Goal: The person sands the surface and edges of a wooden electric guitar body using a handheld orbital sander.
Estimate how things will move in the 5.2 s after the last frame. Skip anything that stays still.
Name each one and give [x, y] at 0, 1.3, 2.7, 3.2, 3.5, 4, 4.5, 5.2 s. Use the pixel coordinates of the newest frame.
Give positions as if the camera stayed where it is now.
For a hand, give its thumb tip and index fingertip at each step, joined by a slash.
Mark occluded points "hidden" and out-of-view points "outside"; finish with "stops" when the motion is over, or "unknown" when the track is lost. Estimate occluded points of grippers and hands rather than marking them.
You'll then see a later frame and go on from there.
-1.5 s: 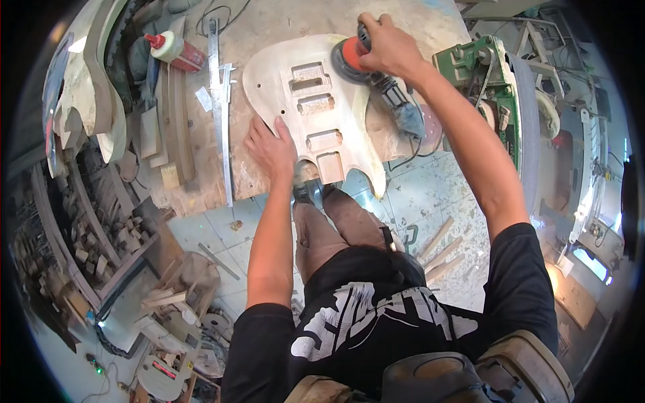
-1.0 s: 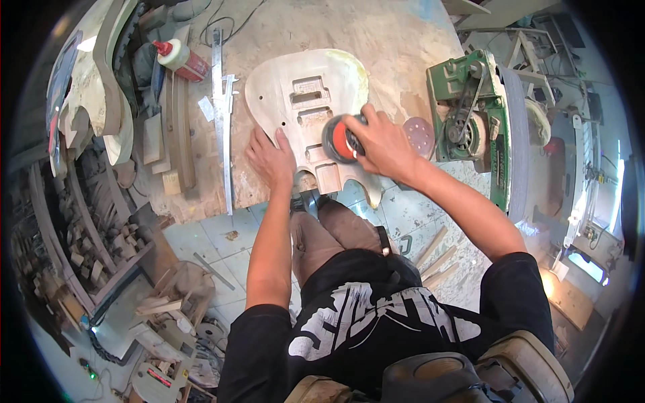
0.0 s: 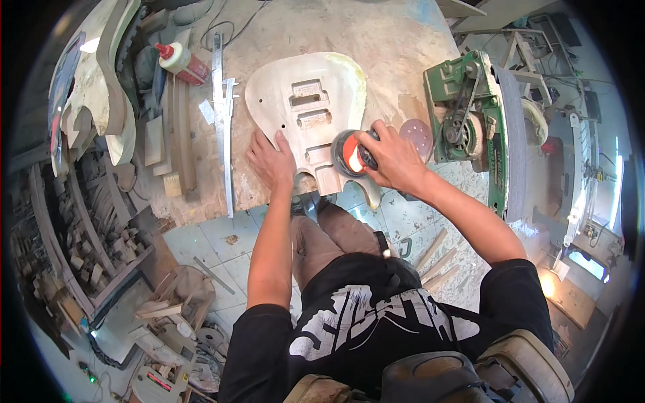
orange and black orbital sander: [355, 153] [355, 106] [350, 64] [361, 96] [356, 66] [346, 121] [411, 209] [412, 266]
pale wooden guitar body with routed cavities: [313, 121] [314, 123] [315, 122] [314, 122] [313, 122] [312, 121] [309, 115] [320, 144]
left hand: [279, 133]/[257, 127] [277, 136]/[256, 130] [278, 135]/[256, 129] [279, 135]/[258, 129] [278, 134]/[256, 129] [278, 133]/[257, 128] [299, 120]/[250, 121] [310, 131]/[289, 101]
right hand: [371, 167]/[358, 137] [368, 116]/[360, 83] [356, 62]/[349, 28] [372, 103]/[368, 71] [364, 60]/[358, 29] [362, 130]/[354, 100] [409, 223]/[428, 194] [408, 276]/[434, 261]

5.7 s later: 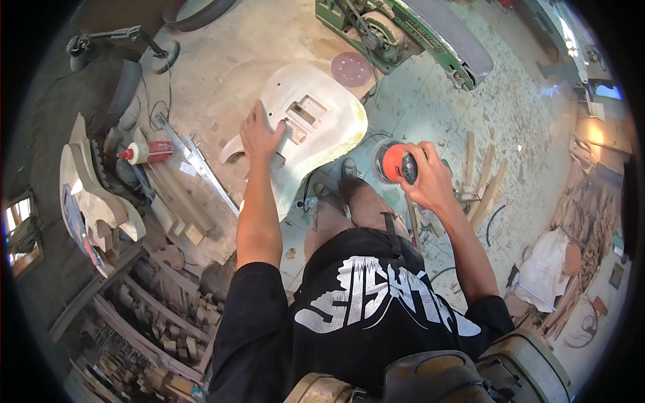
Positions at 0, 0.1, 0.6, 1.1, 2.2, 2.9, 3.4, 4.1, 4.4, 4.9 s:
orange and black orbital sander: [397, 163] [391, 154] [370, 131] [359, 119] [342, 98] [332, 89] [337, 86] [332, 106] [348, 93] [358, 101]
right hand: [402, 179]/[406, 147] [398, 169]/[398, 137] [386, 147]/[374, 119] [378, 132]/[362, 106] [354, 102]/[339, 75] [344, 90]/[328, 62] [350, 87]/[335, 59] [348, 108]/[330, 80] [361, 94]/[351, 64] [370, 109]/[363, 79]

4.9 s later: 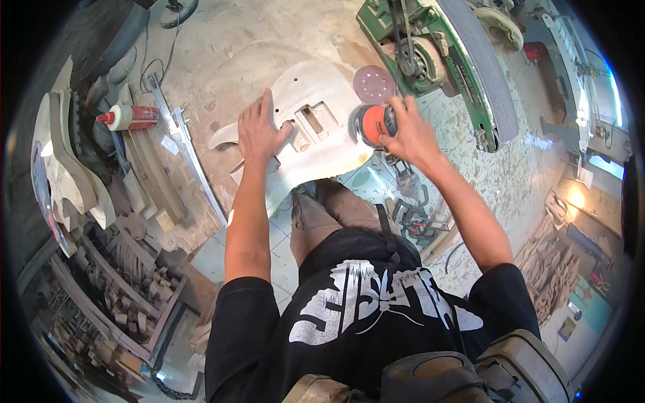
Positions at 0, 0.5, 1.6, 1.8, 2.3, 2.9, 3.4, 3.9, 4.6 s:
orange and black orbital sander: [374, 124] [378, 146] [347, 108] [337, 82] [372, 146] [381, 154] [387, 150] [390, 148] [384, 137]
right hand: [384, 136]/[386, 103] [388, 164]/[391, 133] [362, 117]/[355, 85] [347, 86]/[340, 53] [385, 163]/[380, 134] [391, 173]/[390, 146] [395, 166]/[394, 139] [399, 163]/[397, 136] [395, 151]/[393, 122]

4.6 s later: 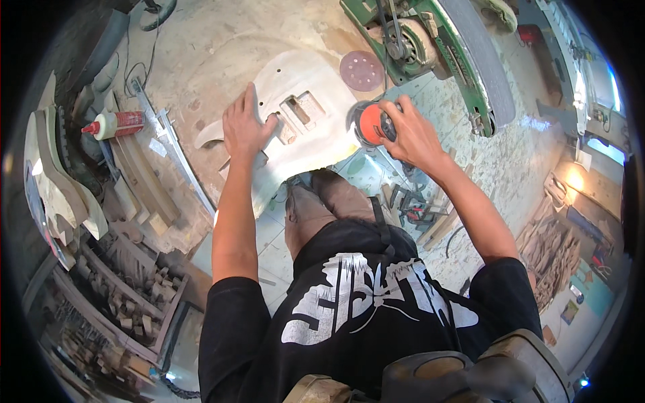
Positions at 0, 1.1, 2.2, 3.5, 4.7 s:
right hand: [386, 138]/[383, 108] [386, 124]/[383, 93] [383, 133]/[381, 101] [392, 140]/[388, 112] [389, 132]/[386, 100]

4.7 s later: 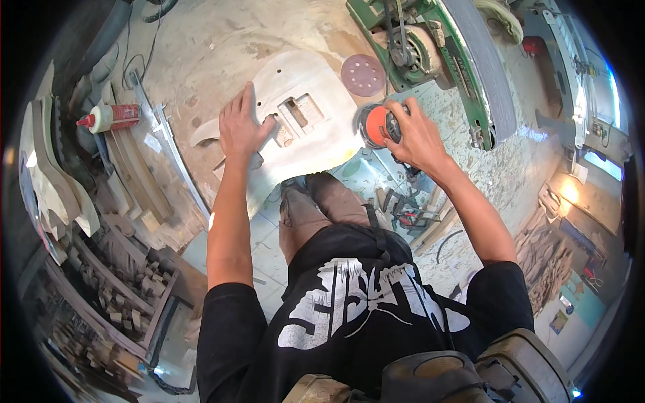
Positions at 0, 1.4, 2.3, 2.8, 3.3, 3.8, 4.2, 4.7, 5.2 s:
orange and black orbital sander: [380, 125] [345, 113] [341, 103] [378, 163] [399, 176] [376, 150] [359, 131] [361, 136] [369, 137]
left hand: [269, 118]/[248, 82] [270, 118]/[248, 82] [271, 116]/[248, 81] [270, 116]/[248, 81] [265, 117]/[242, 84] [261, 123]/[233, 92] stops
right hand: [388, 139]/[386, 106] [361, 126]/[355, 90] [356, 114]/[349, 78] [389, 185]/[386, 158] [401, 192]/[412, 162] [383, 168]/[385, 136] [372, 149]/[369, 119] [375, 157]/[371, 128] [382, 157]/[379, 127]

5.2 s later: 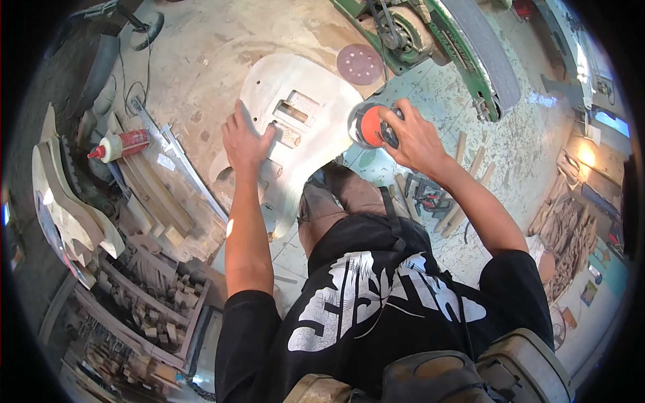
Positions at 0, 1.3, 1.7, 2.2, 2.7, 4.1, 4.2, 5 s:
orange and black orbital sander: [375, 125] [373, 122] [362, 122] [357, 115] [367, 108] [383, 98] [395, 105] [375, 141]
right hand: [391, 143]/[384, 114] [391, 139]/[381, 110] [382, 138]/[369, 110] [378, 131]/[364, 100] [380, 122]/[371, 91] [389, 111]/[392, 78] [398, 118]/[405, 86] [386, 162]/[377, 134]

